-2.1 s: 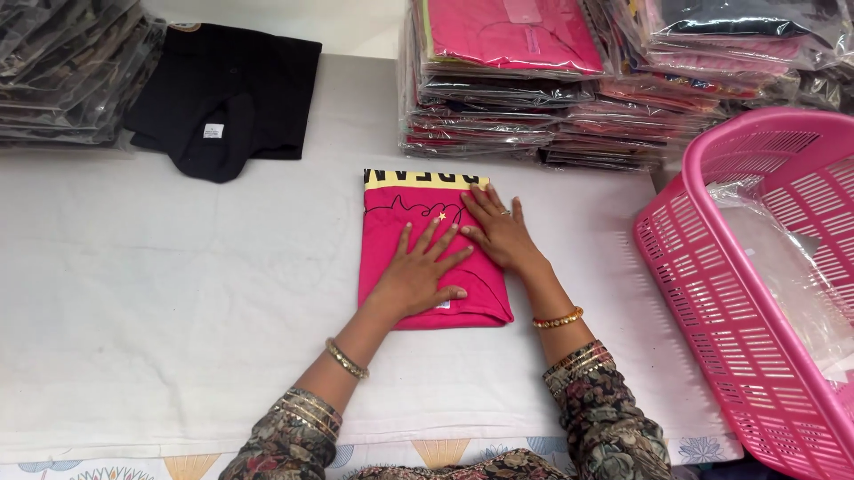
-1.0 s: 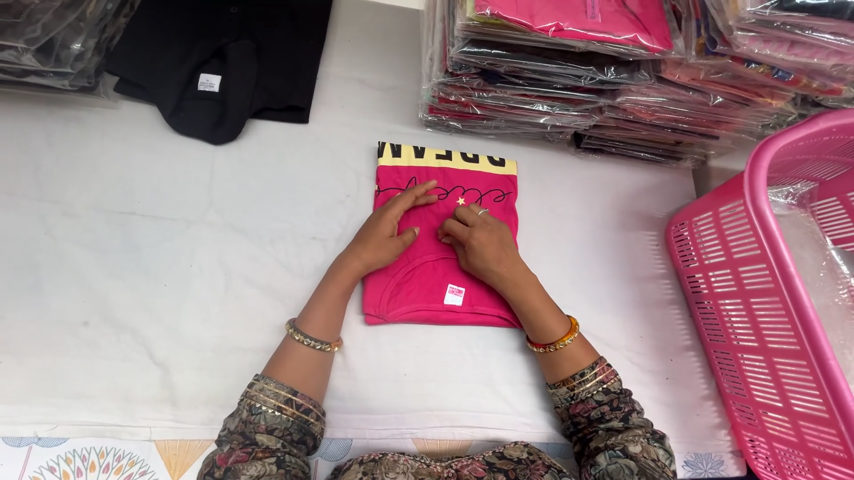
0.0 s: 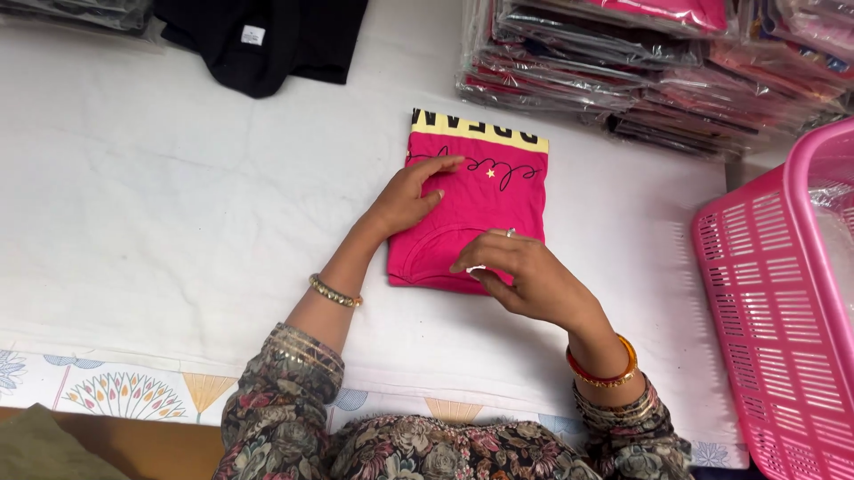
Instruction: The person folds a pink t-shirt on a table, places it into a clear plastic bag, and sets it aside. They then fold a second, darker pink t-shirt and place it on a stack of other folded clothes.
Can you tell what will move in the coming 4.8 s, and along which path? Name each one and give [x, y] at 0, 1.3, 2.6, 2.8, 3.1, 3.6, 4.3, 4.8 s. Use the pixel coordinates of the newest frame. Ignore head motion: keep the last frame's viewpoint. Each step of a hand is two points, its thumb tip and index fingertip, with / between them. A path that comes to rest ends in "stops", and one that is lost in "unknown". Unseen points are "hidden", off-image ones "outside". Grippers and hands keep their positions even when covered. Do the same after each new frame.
clear plastic bag: hidden hidden hidden hidden hidden [814, 245] [838, 165] [368, 154]
left hand: [440, 197]/[459, 157] [401, 229]/[409, 180] [397, 237]/[387, 186] [399, 237]/[389, 186] [393, 241]/[384, 192] [389, 238]/[383, 190] [393, 220]/[387, 180] [283, 197]/[274, 135]
right hand: [477, 281]/[460, 274] [524, 262]/[527, 251] unknown

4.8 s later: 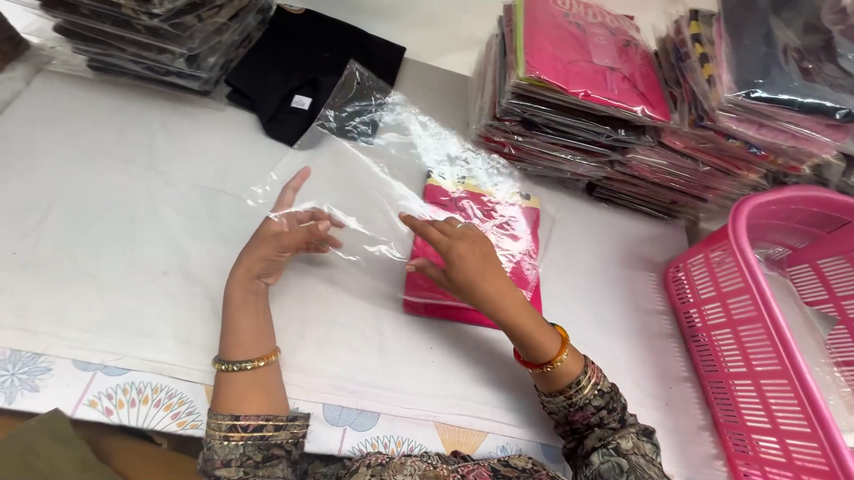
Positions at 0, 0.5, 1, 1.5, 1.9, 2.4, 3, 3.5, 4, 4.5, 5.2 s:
bright pink t-shirt with yellow lettered band: [478, 251] [478, 251] [478, 251] [485, 251] [484, 252] [513, 247] [501, 248] [481, 282] [444, 307] [443, 314] [432, 303]
clear plastic bag: [400, 187] [317, 218] [304, 212] [304, 212] [304, 212] [304, 212] [284, 215] [278, 217] [310, 212] [364, 224] [370, 254]
left hand: [318, 220]/[311, 171] [276, 196]/[237, 154] [412, 262]/[405, 210] [431, 255]/[417, 220] [442, 249]/[430, 231] [521, 266]/[512, 219] [340, 253]/[343, 219] [327, 266]/[360, 220] [363, 236]/[360, 238] [417, 261]/[430, 251] [436, 293]/[453, 273]
right hand: [417, 264]/[411, 217] [519, 266]/[546, 225] [523, 268]/[544, 236] [539, 255]/[549, 231] [529, 260]/[536, 227] [502, 241]/[509, 212] [511, 261]/[500, 217] [497, 295]/[476, 247] [473, 320]/[429, 294] [471, 327]/[427, 287] [469, 318]/[443, 283]

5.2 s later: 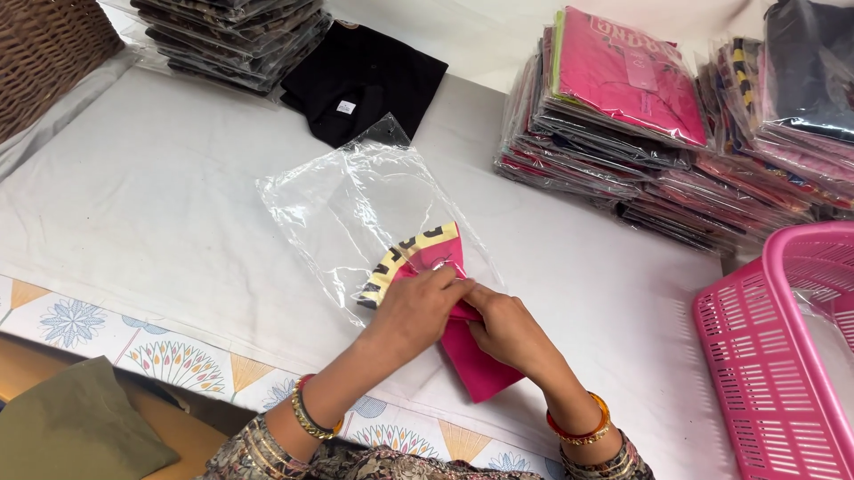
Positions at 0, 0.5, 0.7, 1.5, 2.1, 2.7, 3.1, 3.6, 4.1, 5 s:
bright pink t-shirt with yellow lettered band: [443, 307] [442, 281] [439, 284] [438, 295] [407, 261] [404, 264] [360, 241] [364, 249] [335, 237] [346, 242]
clear plastic bag: [380, 240] [396, 244] [393, 241] [393, 246] [366, 244] [355, 243] [352, 242] [352, 247] [351, 250] [370, 259]
left hand: [446, 295]/[464, 278] [443, 295]/[469, 254] [445, 286]/[468, 247] [434, 329]/[462, 282] [442, 316]/[467, 278] [429, 313]/[452, 273] [422, 303]/[453, 265] [432, 308]/[452, 273] [434, 306]/[458, 274] [372, 223]/[349, 186]
right hand: [478, 324]/[455, 289] [465, 314]/[467, 289] [468, 323]/[470, 306] [480, 365]/[455, 339] [453, 302]/[431, 281] [460, 314]/[432, 303] [401, 295]/[384, 273] [422, 308]/[404, 292] [386, 291]/[357, 272] [486, 289]/[476, 280]

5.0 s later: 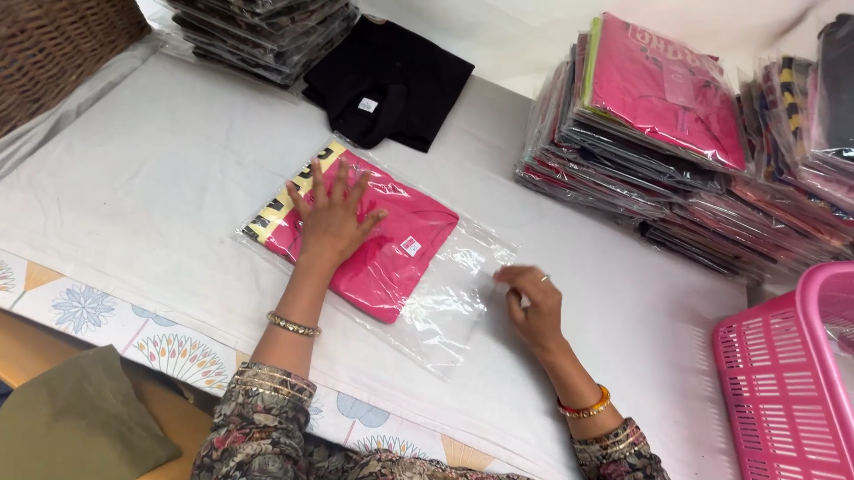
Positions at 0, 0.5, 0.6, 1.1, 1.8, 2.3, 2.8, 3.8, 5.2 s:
bright pink t-shirt with yellow lettered band: [358, 232] [382, 230] [407, 243] [436, 255] [436, 245] [439, 242] [439, 280] stops
clear plastic bag: [380, 251] [395, 255] [414, 273] [433, 286] [433, 263] [439, 244] [439, 281] stops
left hand: [385, 216]/[365, 174] [414, 223]/[408, 179] [435, 241]/[440, 196] [417, 260]/[420, 229] [357, 328]/[360, 288] [359, 300]/[366, 281] [337, 355]/[359, 342] [473, 260]/[485, 224] [476, 264]/[487, 238]
right hand: [497, 294]/[486, 284] [513, 295]/[511, 265] [520, 335]/[514, 303] [522, 338]/[516, 320] [521, 330]/[522, 314] [523, 311]/[532, 310] [526, 376]/[526, 364] [429, 375]/[424, 322] [439, 378]/[430, 329]

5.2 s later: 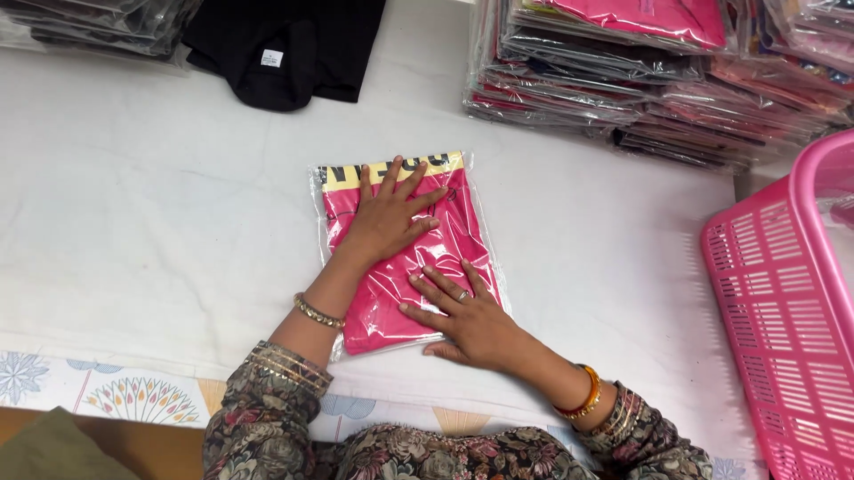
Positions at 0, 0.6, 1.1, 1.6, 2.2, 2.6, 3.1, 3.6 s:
bright pink t-shirt with yellow lettered band: [407, 252] [407, 252] [407, 252] [392, 251] [390, 279] [490, 143] outside outside
clear plastic bag: [407, 252] [407, 252] [407, 252] [392, 250] [390, 279] [490, 142] outside outside
left hand: [433, 221]/[439, 188] [272, 367]/[265, 322] [299, 356]/[286, 312] [345, 318]/[315, 269] [328, 345]/[292, 270] [380, 184]/[348, 60] outside outside
right hand: [421, 352]/[399, 305] [496, 341]/[508, 283] [522, 339]/[531, 290] [515, 340]/[515, 315] [473, 312]/[486, 247] [615, 163]/[658, 43] outside [615, 20]/outside

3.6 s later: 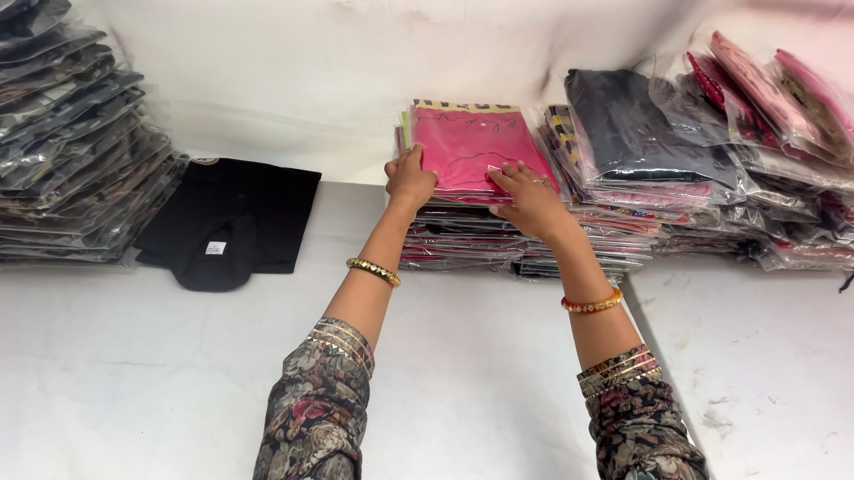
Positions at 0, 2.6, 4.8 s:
right hand: [494, 200]/[491, 164] [384, 468]/[365, 419] [677, 260]/[661, 250]

